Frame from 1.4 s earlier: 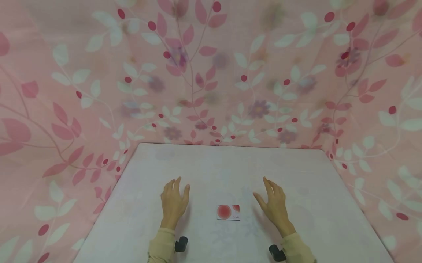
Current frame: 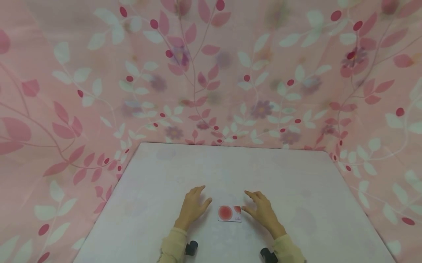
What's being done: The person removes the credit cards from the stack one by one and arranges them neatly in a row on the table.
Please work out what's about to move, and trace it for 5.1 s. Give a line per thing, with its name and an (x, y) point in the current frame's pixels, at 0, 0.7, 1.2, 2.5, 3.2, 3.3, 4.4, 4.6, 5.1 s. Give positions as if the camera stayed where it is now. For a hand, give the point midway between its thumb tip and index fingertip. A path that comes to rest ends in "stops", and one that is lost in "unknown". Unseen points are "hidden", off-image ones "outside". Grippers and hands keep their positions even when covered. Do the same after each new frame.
white card with red circle: (229, 213) (229, 213) (230, 213) (230, 212) (226, 208) (224, 207) (194, 183) (193, 183) (190, 184)
left hand: (206, 194) (219, 206) (221, 214) (221, 215) (215, 211) (213, 209) (185, 186) (183, 185) (181, 186)
right hand: (243, 202) (235, 209) (233, 215) (233, 215) (228, 211) (227, 210) (197, 186) (195, 186) (194, 187)

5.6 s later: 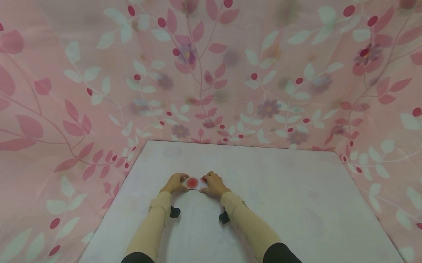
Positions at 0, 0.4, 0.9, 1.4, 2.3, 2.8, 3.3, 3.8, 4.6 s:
left hand: (186, 185) (187, 185) (187, 184) (186, 185) (186, 184) (186, 184) (190, 184) (200, 188) (221, 199)
right hand: (199, 186) (199, 186) (200, 185) (201, 185) (202, 185) (204, 183) (208, 183) (214, 186) (229, 197)

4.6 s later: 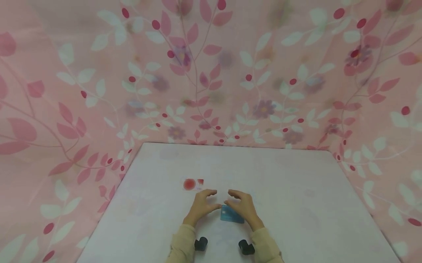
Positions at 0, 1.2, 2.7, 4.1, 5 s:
left hand: (218, 200) (226, 213) stops
right hand: (226, 198) (244, 216) (237, 216) stops

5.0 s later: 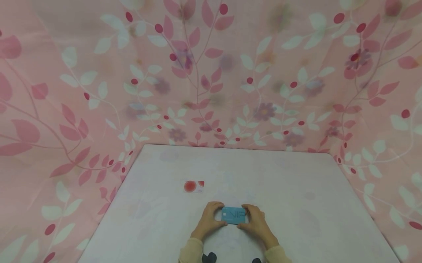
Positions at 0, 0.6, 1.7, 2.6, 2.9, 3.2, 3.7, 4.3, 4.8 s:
blue VIP card: (233, 216) (233, 215) (228, 201) (223, 186) (221, 182) (221, 182) (219, 183) stops
left hand: (224, 216) (224, 216) (218, 202) (215, 186) (213, 183) (212, 183) (211, 184) (210, 185) (208, 187)
right hand: (238, 218) (238, 218) (233, 203) (228, 188) (226, 184) (225, 184) (224, 185) stops

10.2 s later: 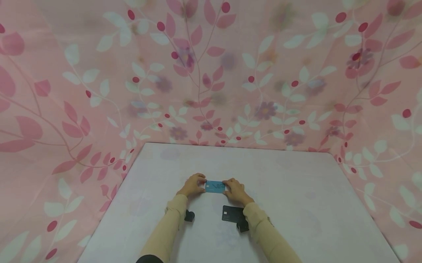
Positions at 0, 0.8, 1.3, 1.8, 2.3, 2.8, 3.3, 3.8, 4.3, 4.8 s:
left hand: (205, 188) (205, 188) (206, 182) (215, 188) (222, 197) (224, 203) (224, 205) (224, 207) (225, 211) (225, 215)
right hand: (221, 189) (223, 188) (226, 187) (229, 189) (233, 195) (236, 203) (238, 210) (238, 213) (238, 216) (237, 217)

